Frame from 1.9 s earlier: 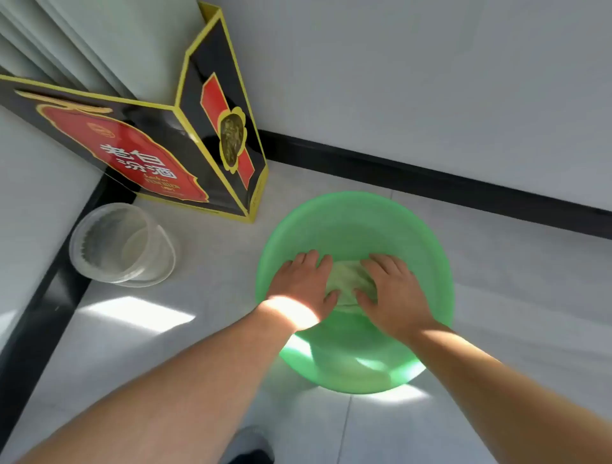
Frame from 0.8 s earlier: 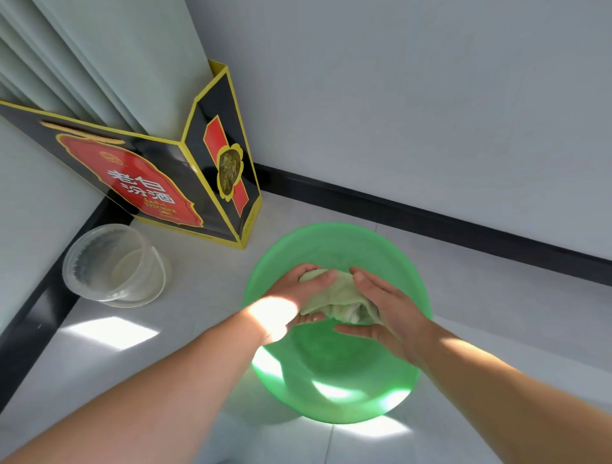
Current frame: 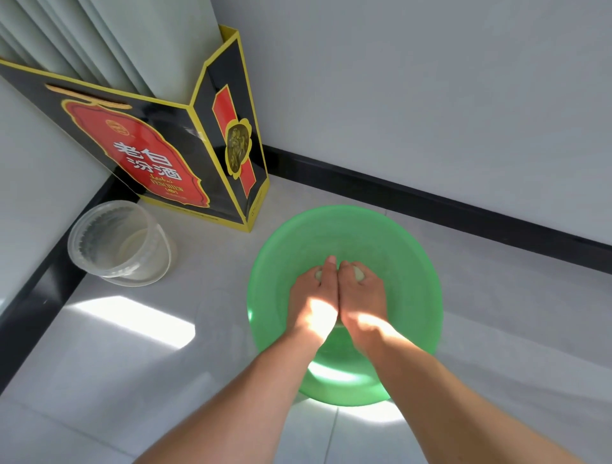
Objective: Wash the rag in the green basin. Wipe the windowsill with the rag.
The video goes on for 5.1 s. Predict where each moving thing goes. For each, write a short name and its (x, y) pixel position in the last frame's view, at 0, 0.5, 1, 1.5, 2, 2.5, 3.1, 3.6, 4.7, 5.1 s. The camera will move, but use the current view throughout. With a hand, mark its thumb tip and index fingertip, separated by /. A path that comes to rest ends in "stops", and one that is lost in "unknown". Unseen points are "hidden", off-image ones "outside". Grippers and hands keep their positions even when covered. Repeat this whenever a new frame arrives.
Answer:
light green rag: (339, 281) (334, 267) (338, 272) (334, 266) (342, 252) (342, 255) (345, 262) hidden hidden hidden
left hand: (328, 254)/(336, 286) (339, 246)/(335, 254) (335, 250)/(345, 274) (331, 245)/(329, 261) (340, 236)/(336, 232) (329, 234)/(331, 263) (337, 242)/(329, 228) unknown
right hand: (343, 265)/(335, 284) (351, 246)/(336, 249) (340, 259)/(335, 276) (336, 244)/(331, 255) (351, 228)/(342, 239) (343, 246)/(349, 260) (344, 220)/(367, 254) unknown

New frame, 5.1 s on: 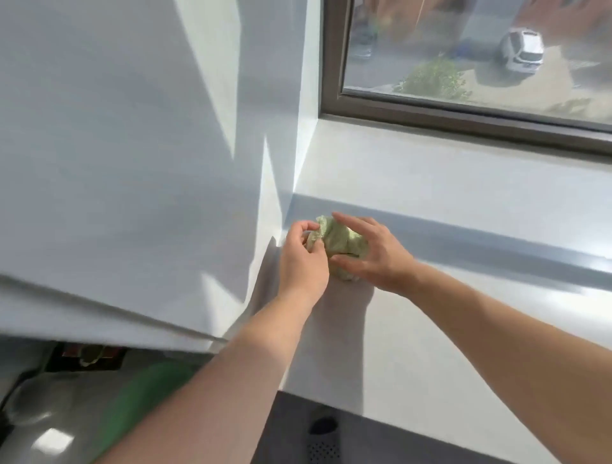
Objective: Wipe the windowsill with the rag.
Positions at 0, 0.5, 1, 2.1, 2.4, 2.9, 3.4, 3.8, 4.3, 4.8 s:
light green rag: (339, 246) (342, 178) (329, 145) (324, 175) (327, 160) (319, 183) (317, 224) (299, 215) (282, 279) (314, 304)
left hand: (315, 240)/(322, 228) (333, 172)/(321, 170) (340, 227)/(319, 211) (325, 267)/(310, 253) (317, 282)/(301, 257) (320, 289)/(299, 266) (312, 293)/(291, 269) (318, 306)/(289, 282) (331, 324)/(274, 332) (329, 335)/(271, 332)
right hand: (332, 259)/(333, 214) (343, 196)/(325, 174) (339, 162)/(321, 145) (331, 187)/(316, 168) (331, 168)/(320, 151) (325, 196)/(311, 175) (331, 238)/(311, 216) (308, 228)/(289, 206) (300, 291)/(270, 287) (336, 307)/(304, 308)

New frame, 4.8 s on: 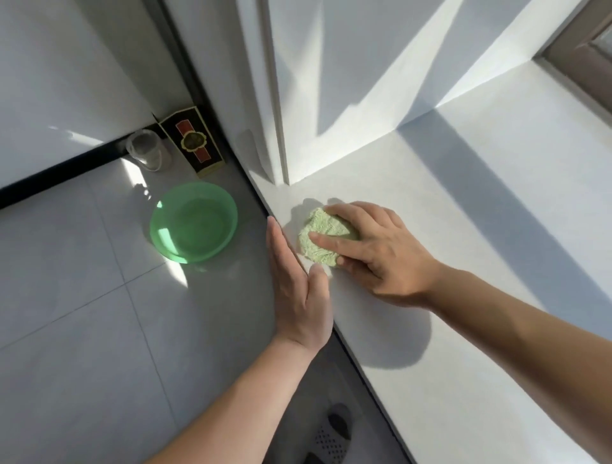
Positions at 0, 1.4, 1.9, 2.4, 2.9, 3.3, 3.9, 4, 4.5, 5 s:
light green rag: (326, 236) (551, 153) (509, 175) (534, 192) (529, 180) (438, 183) (493, 187) (505, 188) (435, 195) (373, 208)
left hand: (313, 266)/(275, 224) (457, 194)/(466, 173) (439, 199)/(450, 176) (418, 201)/(431, 175) (397, 192)/(414, 170) (385, 196)/(399, 170) (392, 185)/(405, 160) (393, 181)/(405, 157) (360, 176)/(376, 165) (371, 164)/(383, 169)
right hand: (342, 255)/(316, 231) (533, 167)/(554, 145) (507, 191)/(514, 167) (519, 205)/(533, 184) (510, 194)/(535, 172) (432, 202)/(438, 178) (484, 205)/(496, 180) (489, 204)/(507, 179) (417, 214)/(437, 192) (355, 227)/(377, 204)

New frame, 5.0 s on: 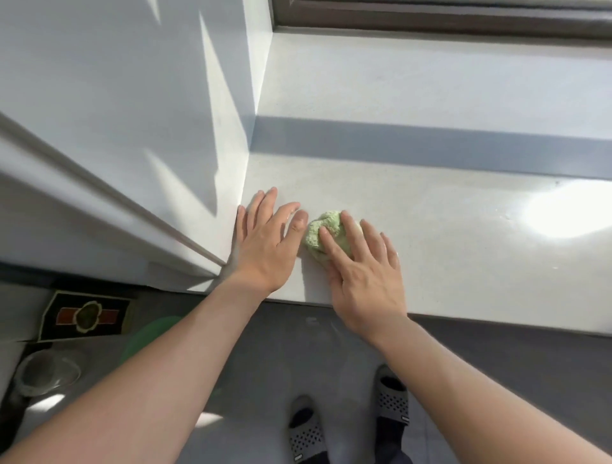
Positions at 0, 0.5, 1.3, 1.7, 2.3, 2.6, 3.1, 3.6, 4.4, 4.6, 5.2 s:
light green rag: (329, 235) (387, 217) (410, 154) (394, 134) (377, 94) (414, 86) (432, 110) (434, 136) (447, 174) (430, 195) (444, 256)
left hand: (301, 213)/(299, 200) (345, 189)/(338, 167) (345, 170)/(334, 151) (348, 169)/(340, 145) (374, 165)/(358, 139) (377, 169)/(360, 141) (376, 180)/(359, 152) (380, 168)/(363, 142) (390, 218)/(377, 188) (395, 214)/(383, 187) (413, 219)/(399, 194)
right hand: (334, 263)/(327, 230) (390, 243)/(386, 211) (413, 171)/(406, 147) (402, 150)/(391, 129) (381, 108)/(372, 87) (417, 100)/(410, 79) (432, 129)/(426, 105) (438, 156)/(428, 133) (453, 195)/(442, 172) (437, 218)/(427, 191) (460, 277)/(441, 251)

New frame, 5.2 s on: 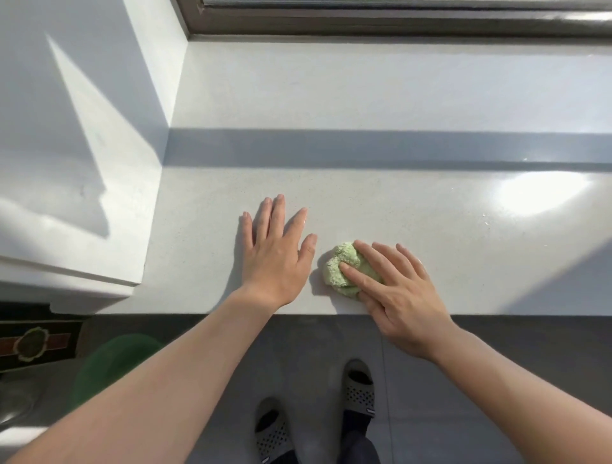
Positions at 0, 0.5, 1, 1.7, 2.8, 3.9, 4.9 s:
light green rag: (348, 269) (383, 254) (392, 171) (389, 72) (434, 114) (507, 124) (538, 228)
left hand: (309, 233)/(302, 204) (341, 202)/(332, 179) (348, 186)/(338, 159) (362, 122)/(354, 99) (389, 136)/(378, 108) (441, 168)/(419, 147) (458, 225)/(438, 193)
right hand: (365, 290)/(345, 264) (401, 274)/(381, 246) (405, 185)/(389, 166) (389, 87)/(384, 68) (446, 127)/(431, 110) (515, 144)/(501, 120) (538, 253)/(534, 219)

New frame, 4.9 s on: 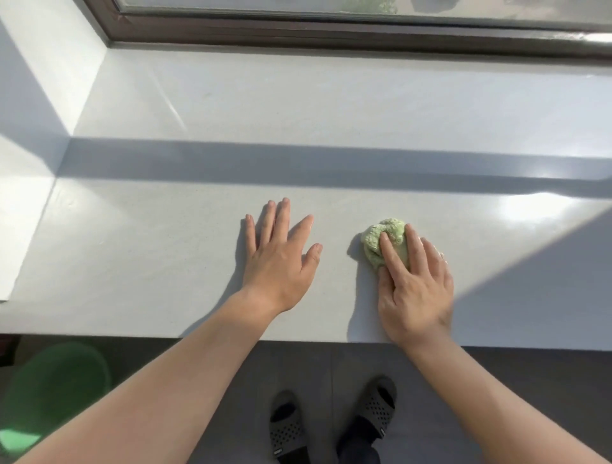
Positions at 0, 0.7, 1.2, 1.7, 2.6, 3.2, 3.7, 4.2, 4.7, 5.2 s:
light green rag: (387, 245) (387, 255) (386, 159) (401, 114) (442, 94) (425, 142) (436, 174) (461, 197) (472, 221) (509, 235)
left hand: (314, 241)/(306, 210) (348, 208)/(336, 189) (347, 192)/(332, 161) (354, 182)/(335, 152) (379, 183)/(365, 152) (390, 173)/(373, 143) (400, 204)/(380, 178) (402, 220)/(387, 186) (411, 200)/(398, 174) (419, 210)/(407, 187)
right hand: (384, 268)/(386, 237) (404, 273)/(385, 249) (397, 173)/(382, 152) (403, 128)/(394, 108) (445, 107)/(439, 87) (438, 159)/(423, 139) (452, 191)/(435, 168) (475, 217)/(460, 191) (487, 244)/(473, 217) (513, 256)/(502, 228)

